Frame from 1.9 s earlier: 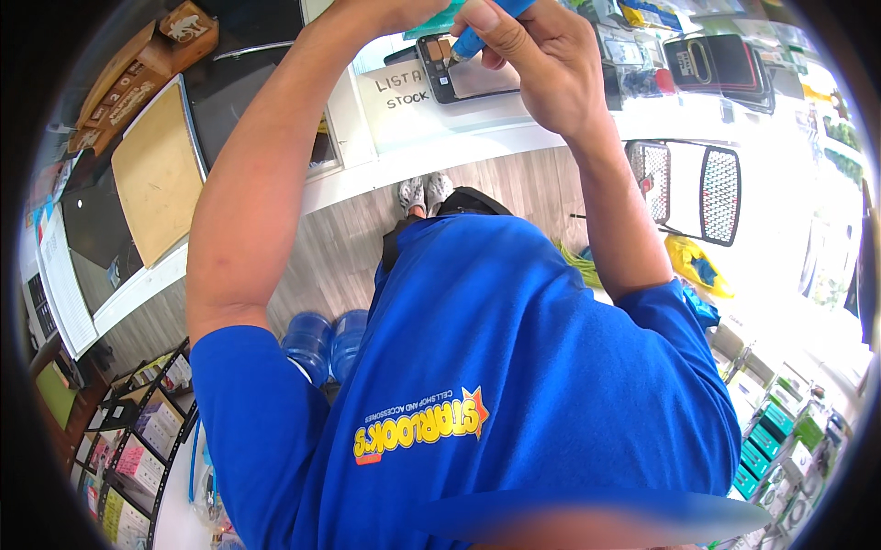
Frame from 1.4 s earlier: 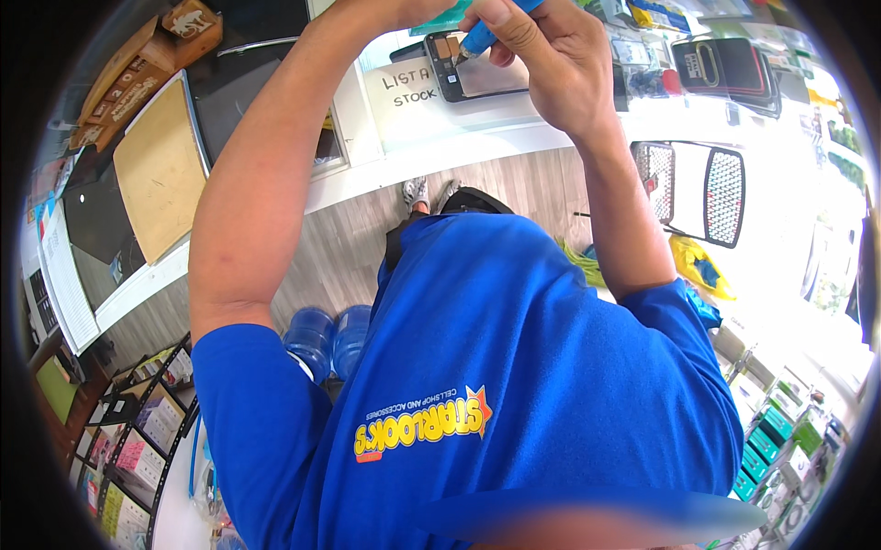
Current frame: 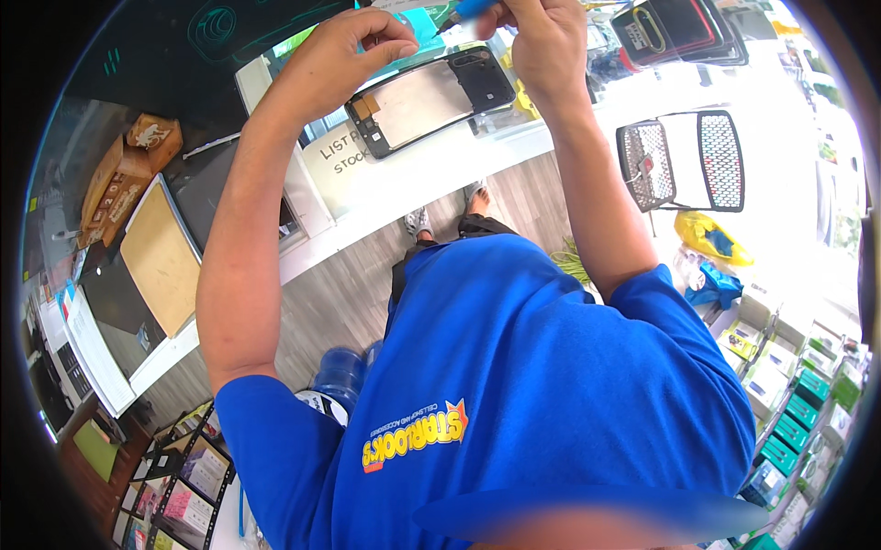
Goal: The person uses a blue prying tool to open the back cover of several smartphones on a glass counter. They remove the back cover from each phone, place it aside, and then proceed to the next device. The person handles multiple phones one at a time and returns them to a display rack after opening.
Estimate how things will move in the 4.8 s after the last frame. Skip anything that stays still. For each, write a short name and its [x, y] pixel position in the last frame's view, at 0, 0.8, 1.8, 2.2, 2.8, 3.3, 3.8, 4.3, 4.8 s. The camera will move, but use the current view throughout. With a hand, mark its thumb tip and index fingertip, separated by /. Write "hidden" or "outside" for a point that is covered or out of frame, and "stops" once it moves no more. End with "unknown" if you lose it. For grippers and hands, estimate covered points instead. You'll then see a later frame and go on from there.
blue tube-shaped tool with metal tip: [472, 8] [354, 78] [346, 60] [355, 36] [357, 20] [368, 4] [351, 7] outside outside
left hand: [407, 51]/[400, 47] [361, 10]/[380, 6] [368, 6]/[384, 14] [363, 6]/[384, 12] [366, 1]/[382, 10] [387, 140]/[332, 83] [384, 132]/[323, 80] [347, 109]/[332, 99] [333, 108]/[320, 108]
right hand: outside [331, 26]/[349, 41] [316, 52]/[332, 48] [325, 55]/[325, 53] [328, 64]/[335, 64] [332, 68]/[339, 61] [324, 67]/[334, 58] [357, 23]/[356, 29] [459, 21]/[434, 32]

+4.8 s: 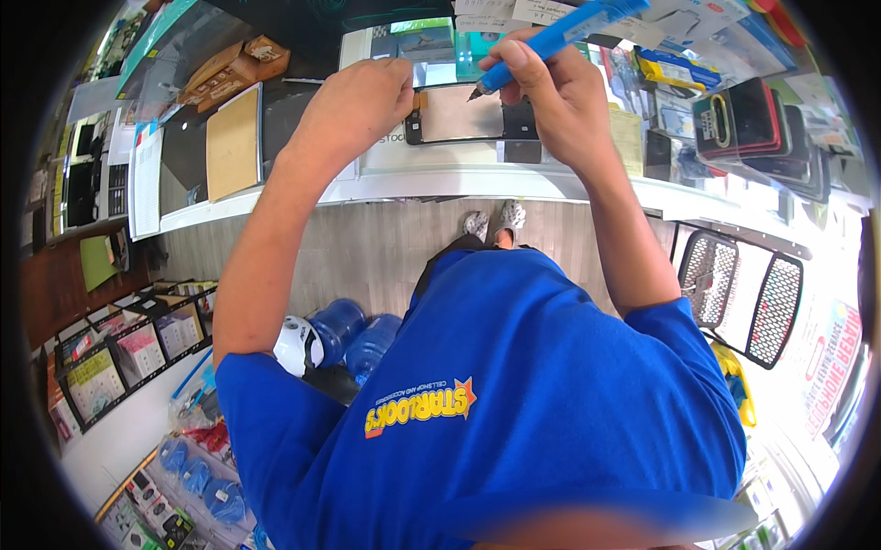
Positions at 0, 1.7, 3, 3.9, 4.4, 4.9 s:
blue tube-shaped tool with metal tip: [557, 36] [433, 67] [420, 58] [425, 56] [430, 57] [448, 63]
left hand: [404, 92]/[396, 88] [440, 148]/[420, 90] [443, 144]/[415, 83] [444, 144]/[419, 83] [427, 125]/[412, 90] [399, 104]/[401, 92]
right hand: [501, 51]/[492, 56] [406, 73]/[424, 77] [393, 85]/[407, 75] [398, 70]/[419, 76] [402, 56]/[419, 69] [416, 68]/[433, 79]

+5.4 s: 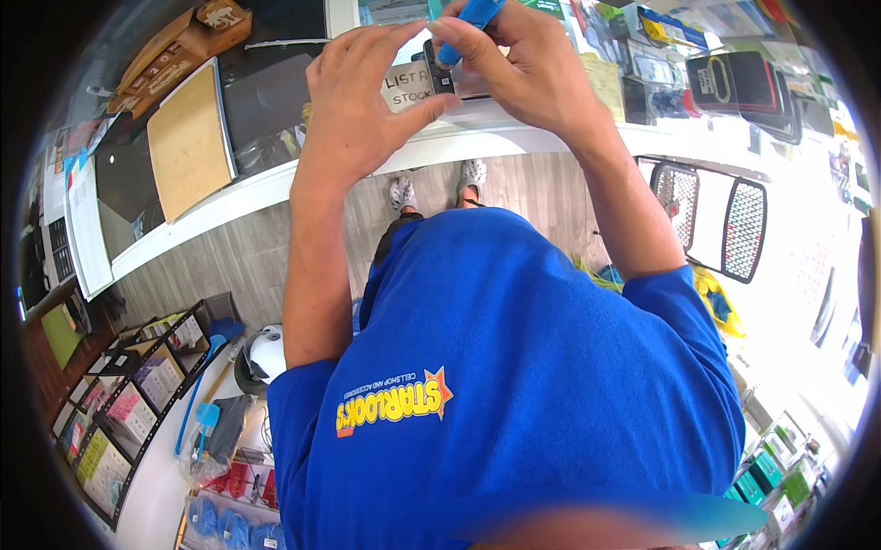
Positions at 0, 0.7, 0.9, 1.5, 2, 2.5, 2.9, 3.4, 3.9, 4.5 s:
blue tube-shaped tool with metal tip: [476, 15] [469, 14] [465, 16] [463, 15] [465, 13] [465, 12] [466, 13] [472, 7] [488, 4] [587, 30]
left hand: [446, 101]/[423, 28] [453, 108]/[420, 29] [452, 105]/[421, 29] [454, 101]/[426, 19] [456, 104]/[426, 20] [455, 103]/[420, 21] [455, 103]/[420, 21] [453, 104]/[420, 24] [427, 76]/[414, 66] [402, 59]/[396, 34]
right hand: [440, 28]/[446, 31] [435, 27]/[436, 25] [428, 33]/[421, 23] [425, 25]/[425, 31] [428, 22]/[431, 32] [426, 21]/[434, 32] [426, 23]/[432, 33] [436, 16]/[444, 31] outside/[461, 13] [592, 55]/[602, 43]

